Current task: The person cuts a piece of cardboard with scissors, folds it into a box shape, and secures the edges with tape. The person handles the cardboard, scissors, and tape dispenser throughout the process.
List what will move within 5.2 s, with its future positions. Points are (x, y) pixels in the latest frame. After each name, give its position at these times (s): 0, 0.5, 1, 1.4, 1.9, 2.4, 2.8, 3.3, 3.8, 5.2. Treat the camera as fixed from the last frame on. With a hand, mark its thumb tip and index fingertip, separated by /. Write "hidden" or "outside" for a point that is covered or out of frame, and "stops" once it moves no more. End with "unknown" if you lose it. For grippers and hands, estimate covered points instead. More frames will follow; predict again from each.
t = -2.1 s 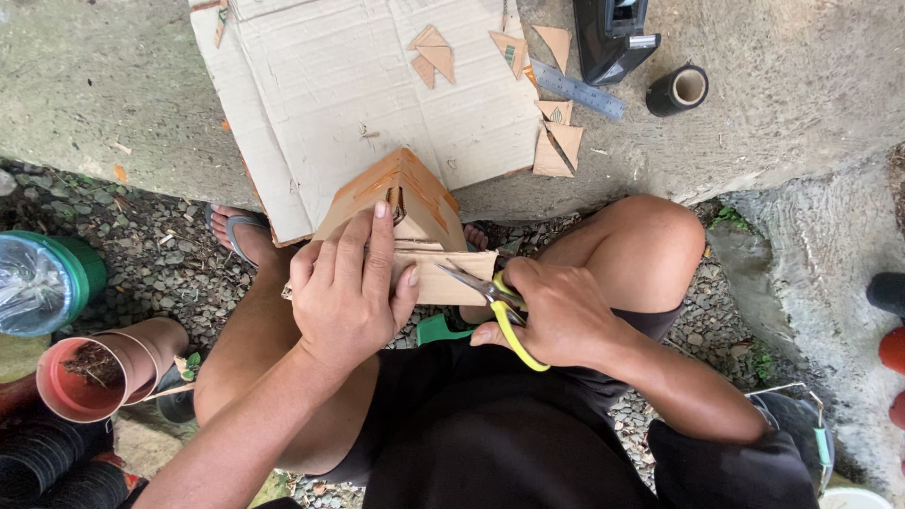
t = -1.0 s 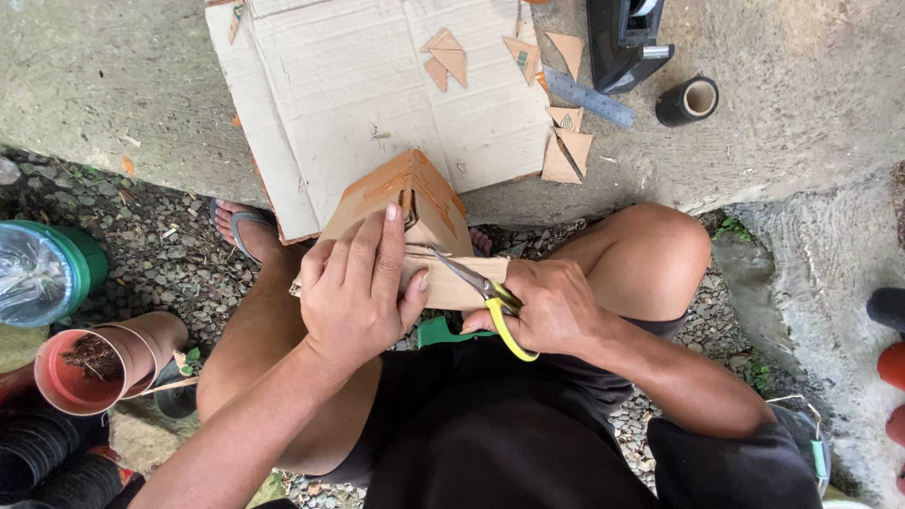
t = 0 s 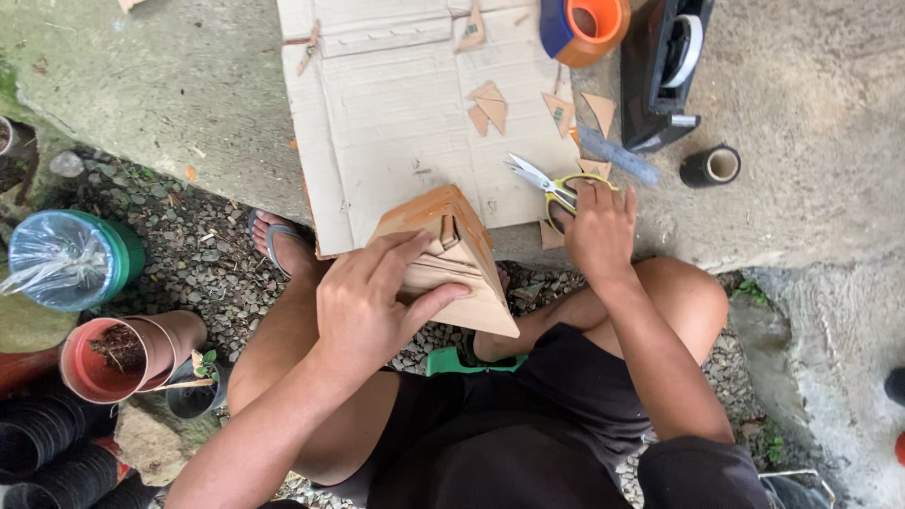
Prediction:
triangular cardboard box: (447, 257) (428, 258) (409, 257) (406, 251) (419, 253) (446, 249) (439, 224) (443, 247) (462, 237) (490, 223)
yellow-handled scissors: (556, 189) (556, 191) (560, 208) (562, 196) stops
orange and blue packing tape dispenser: (584, 28) (584, 28) (584, 28) (584, 28) (584, 28) (584, 28) (584, 28) (584, 28) (584, 28) outside
left hand: (463, 294)/(421, 238) (455, 314)/(413, 269) (442, 338)/(402, 300) (440, 319)/(403, 266) (447, 301)/(422, 245) (433, 252)/(453, 186) (458, 224)/(481, 169) (450, 226)/(436, 177) (449, 208)/(435, 177) (463, 215)/(457, 180)
right hand: (556, 212)/(576, 183) (569, 214)/(579, 196) (558, 233)/(572, 214) (518, 289)/(528, 223) (438, 343)/(472, 277) (449, 290)/(484, 217) (460, 265)/(488, 185) (465, 233)/(453, 179) (479, 182)/(457, 161) (530, 17)/outside

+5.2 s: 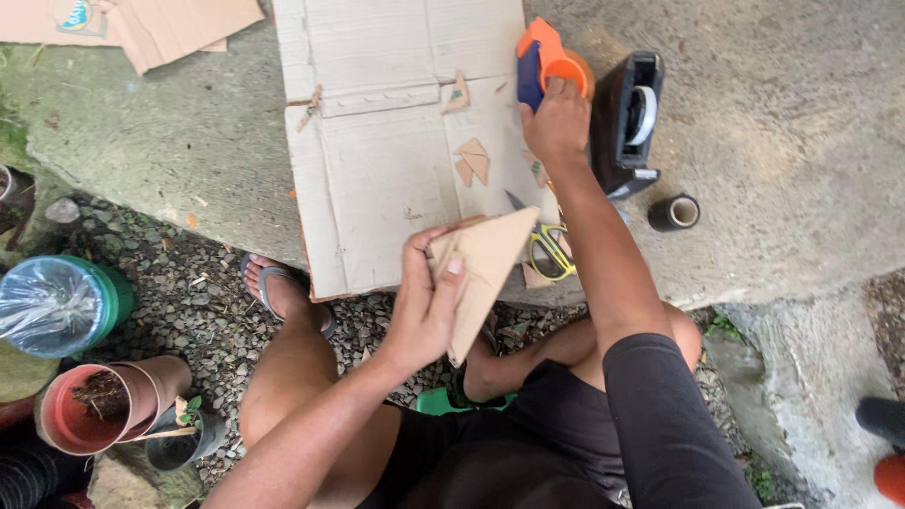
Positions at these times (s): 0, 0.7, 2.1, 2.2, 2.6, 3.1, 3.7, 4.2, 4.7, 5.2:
triangular cardboard box: (478, 269) (479, 274) (467, 317) (467, 315) (426, 312) (455, 409) (434, 384) (425, 365) (402, 379) (399, 372)
orange and blue packing tape dispenser: (552, 68) (627, 137) (563, 302) (608, 273) (483, 240) (527, 305) (567, 449) (533, 444) (515, 442) (505, 435)
left hand: (453, 262)/(447, 231) (455, 263)/(443, 231) (445, 290)/(440, 254) (435, 295)/(430, 258) (381, 311)/(372, 275) (436, 432)/(413, 402) (437, 422)/(420, 411) (448, 441)/(448, 424) (415, 455)/(425, 443) (395, 425)/(396, 426)
right hand: (508, 91)/(544, 55) (632, 190)/(633, 134) (551, 345)/(562, 292) (555, 316)/(585, 269) (438, 290)/(456, 228) (510, 376)/(517, 311) outside/(553, 449) outside/(546, 454) outside/(529, 454) outside/(516, 450)

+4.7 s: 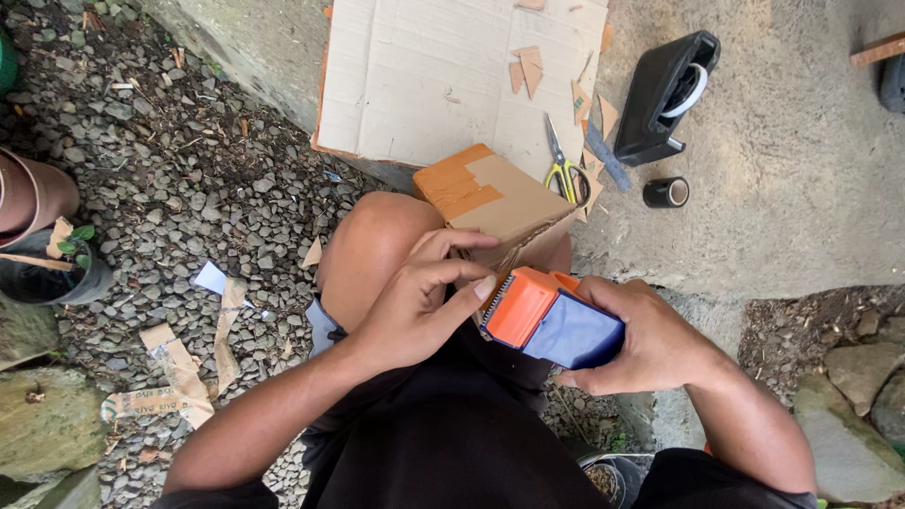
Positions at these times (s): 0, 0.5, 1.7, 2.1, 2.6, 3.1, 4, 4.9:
triangular cardboard box: (495, 212) (485, 209) (490, 211) (490, 205) (484, 207) (480, 216) (454, 193) (472, 167)
orange and blue packing tape dispenser: (549, 320) (539, 311) (543, 305) (545, 302) (542, 297) (538, 304) (533, 194) (570, 172)
left hand: (488, 292)/(494, 286) (464, 262)/(458, 266) (436, 234)/(410, 181) (489, 323)/(453, 230) (515, 306)/(466, 230) (509, 365)/(446, 260) (465, 201)/(421, 115) (467, 203)/(486, 137)
right hand: (569, 380)/(582, 323) (553, 376)/(567, 317) (553, 365)/(561, 300) (557, 368)/(562, 302) (555, 360)/(564, 303) (553, 366)/(543, 287) (523, 231)/(520, 197) (564, 203)/(559, 180)

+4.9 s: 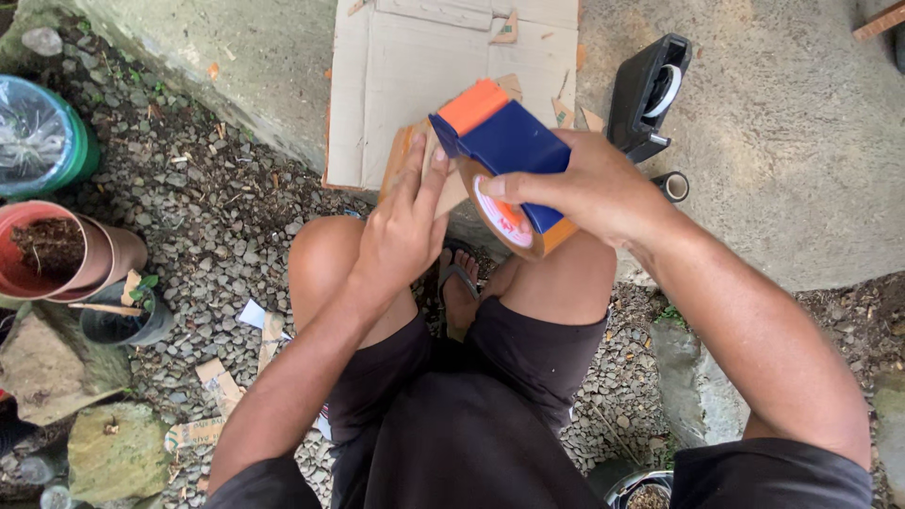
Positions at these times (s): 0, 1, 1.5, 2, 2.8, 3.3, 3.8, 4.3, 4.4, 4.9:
triangular cardboard box: (431, 173) (456, 77) (459, 98) (496, 75) (502, 87) (521, 87) (504, 72) (509, 74) (512, 77) (495, 68)
orange and blue packing tape dispenser: (506, 163) (506, 65) (506, 82) (541, 155) (524, 188) (508, 172) (503, 163) (509, 185) (508, 175) (491, 219)
left hand: (438, 207)/(435, 145) (452, 66)/(434, 31) (454, 74)/(440, 41) (448, 57)/(436, 32) (450, 71)/(441, 27) (483, 119)/(507, 51) (497, 121)/(487, 15) (502, 120)/(489, 18) (502, 123)/(492, 19) (474, 95)/(479, 2)
right hand: (497, 187)/(506, 174) (503, 71)/(545, 33) (487, 87)/(517, 46) (528, 186)/(591, 110) (516, 221)/(567, 150) (497, 204)/(542, 141) (492, 203)/(539, 130) (501, 223)/(547, 155) (503, 209)/(544, 142) (477, 215)/(483, 193)

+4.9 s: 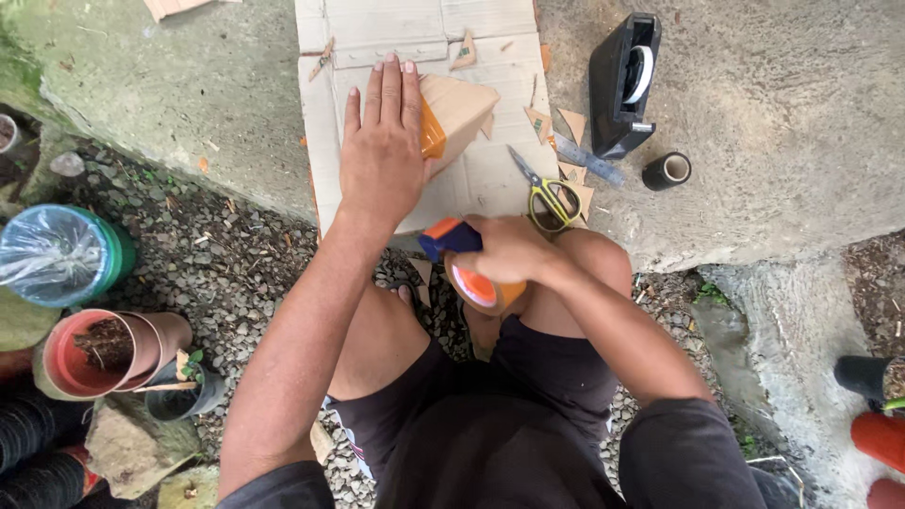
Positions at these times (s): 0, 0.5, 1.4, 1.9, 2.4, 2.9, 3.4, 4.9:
triangular cardboard box: (438, 120) (430, 114) (434, 124) (465, 158) (453, 248) (458, 260) (462, 248) (461, 237)
orange and blue packing tape dispenser: (470, 262) (491, 302) (506, 336) (542, 276) (541, 202) (549, 217) (598, 264) (530, 289)
left hand: (426, 148)/(404, 67) (432, 136)/(387, 40) (439, 152)/(398, 68) (479, 196)/(436, 84) (477, 270)/(409, 224) (496, 315)/(418, 252) (432, 278)/(431, 243) (438, 252)/(435, 250)
right hand: (452, 263)/(459, 236) (489, 309)/(483, 260) (507, 349)/(498, 290) (554, 291)/(557, 243) (566, 203)/(559, 173) (568, 222)/(560, 182) (593, 310)/(599, 243) (552, 329)/(539, 249)

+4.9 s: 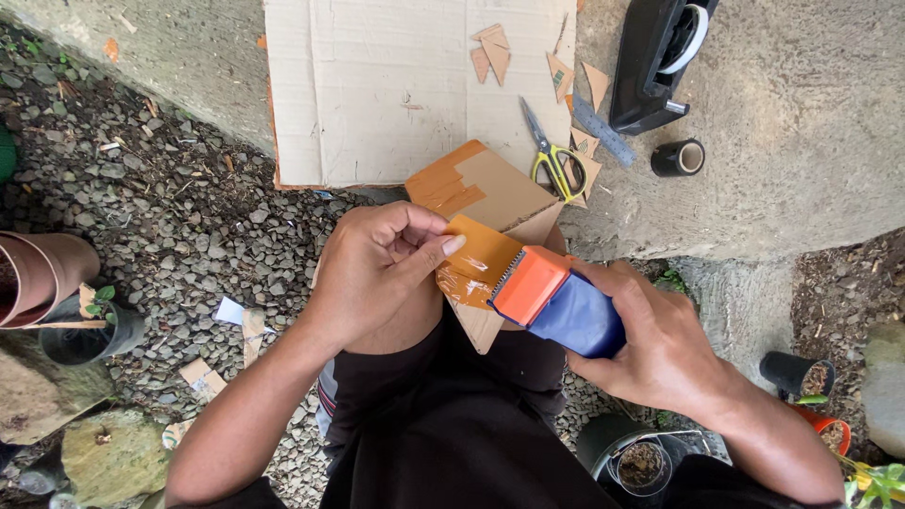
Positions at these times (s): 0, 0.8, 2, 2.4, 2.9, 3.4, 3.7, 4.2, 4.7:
triangular cardboard box: (484, 226) (482, 220) (487, 215) (429, 124) (435, 101) (453, 88) (458, 85) (468, 88) (477, 84)
orange and blue packing tape dispenser: (557, 301) (553, 292) (557, 284) (498, 130) (499, 104) (556, 185) (554, 198) (530, 176) (538, 168)
left hand: (452, 241)/(446, 237) (455, 232)/(445, 225) (509, 313)/(478, 204) (442, 188)/(424, 31) (437, 158)/outside (434, 148)/(423, 6) (441, 150)/(424, 1) (469, 143)/(473, 43) (486, 117)/outside
right hand: (572, 347)/(582, 258) (568, 339)/(574, 248) (568, 332)/(587, 243) (508, 195)/(541, 102) (509, 173)/(530, 28) (557, 239)/(587, 115) (557, 252)/(579, 134) (541, 232)/(548, 118) (548, 209)/(530, 108)

